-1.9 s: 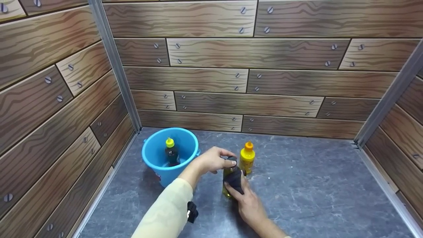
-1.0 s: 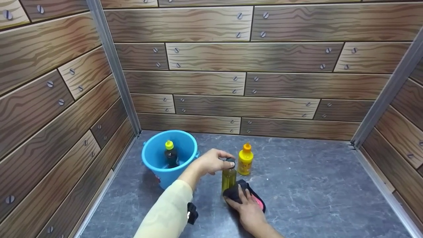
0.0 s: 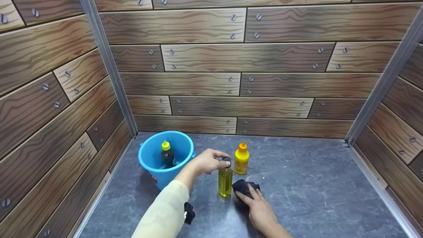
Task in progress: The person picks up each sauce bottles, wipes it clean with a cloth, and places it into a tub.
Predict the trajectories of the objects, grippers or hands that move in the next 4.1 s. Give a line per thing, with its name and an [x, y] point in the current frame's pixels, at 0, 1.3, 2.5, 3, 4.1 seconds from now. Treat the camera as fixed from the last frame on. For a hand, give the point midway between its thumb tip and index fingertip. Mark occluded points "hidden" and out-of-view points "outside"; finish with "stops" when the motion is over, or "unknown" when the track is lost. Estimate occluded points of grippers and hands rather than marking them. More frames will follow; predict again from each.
black and pink cloth: [245, 190] [232, 174] [229, 176] [230, 180] [237, 190]
right hand: [249, 200] [236, 184] [231, 187] [231, 191] [233, 201]

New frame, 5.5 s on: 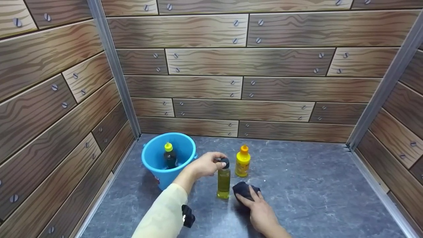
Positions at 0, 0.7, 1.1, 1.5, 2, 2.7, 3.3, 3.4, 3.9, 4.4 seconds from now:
black and pink cloth: [245, 191] [245, 190] [244, 189] [243, 188] [240, 182] [229, 176] stops
right hand: [250, 203] [249, 201] [249, 200] [248, 199] [244, 194] [236, 187] [232, 181] [231, 182] [230, 183] [229, 187]

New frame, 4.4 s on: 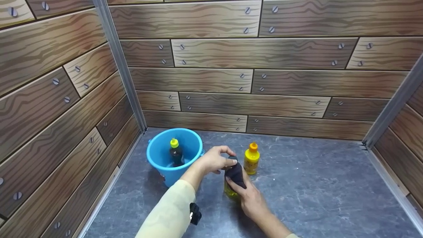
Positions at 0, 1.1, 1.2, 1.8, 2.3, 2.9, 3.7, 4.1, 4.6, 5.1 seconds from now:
black and pink cloth: [235, 175] [238, 187] [239, 187] [246, 192] [251, 195] [250, 186] [243, 176] [237, 174] stops
right hand: [237, 186] [238, 197] [239, 198] [241, 204] [246, 206] [255, 198] [248, 189] [244, 186] [240, 182] [238, 185]

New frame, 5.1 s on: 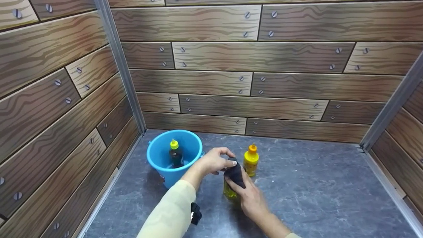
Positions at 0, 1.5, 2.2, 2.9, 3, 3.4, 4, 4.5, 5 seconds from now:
black and pink cloth: [235, 175] [244, 193] [250, 198] [256, 194] [255, 194] [254, 191] [255, 190] [251, 187] [244, 180]
right hand: [237, 186] [238, 204] [244, 208] [260, 205] [260, 204] [259, 202] [259, 202] [256, 199] [249, 194]

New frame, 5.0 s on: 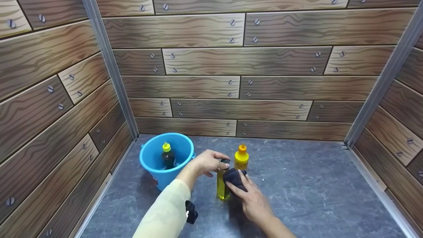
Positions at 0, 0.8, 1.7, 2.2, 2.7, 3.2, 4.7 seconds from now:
black and pink cloth: [235, 178] [228, 173] [228, 174] [228, 177] [229, 181] [229, 187] [243, 197]
right hand: [240, 191] [233, 184] [230, 185] [230, 189] [230, 191] [231, 198] [237, 208]

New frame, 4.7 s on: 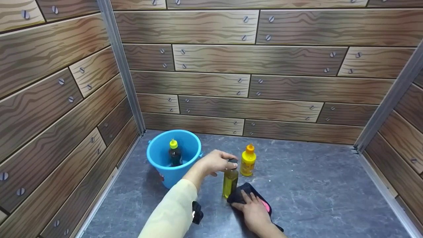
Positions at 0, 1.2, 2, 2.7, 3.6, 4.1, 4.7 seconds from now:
black and pink cloth: [249, 197] [242, 181] [236, 174] [235, 174] [234, 178] [235, 181] [238, 190]
right hand: [243, 208] [248, 192] [240, 184] [238, 185] [236, 190] [237, 193] [237, 202]

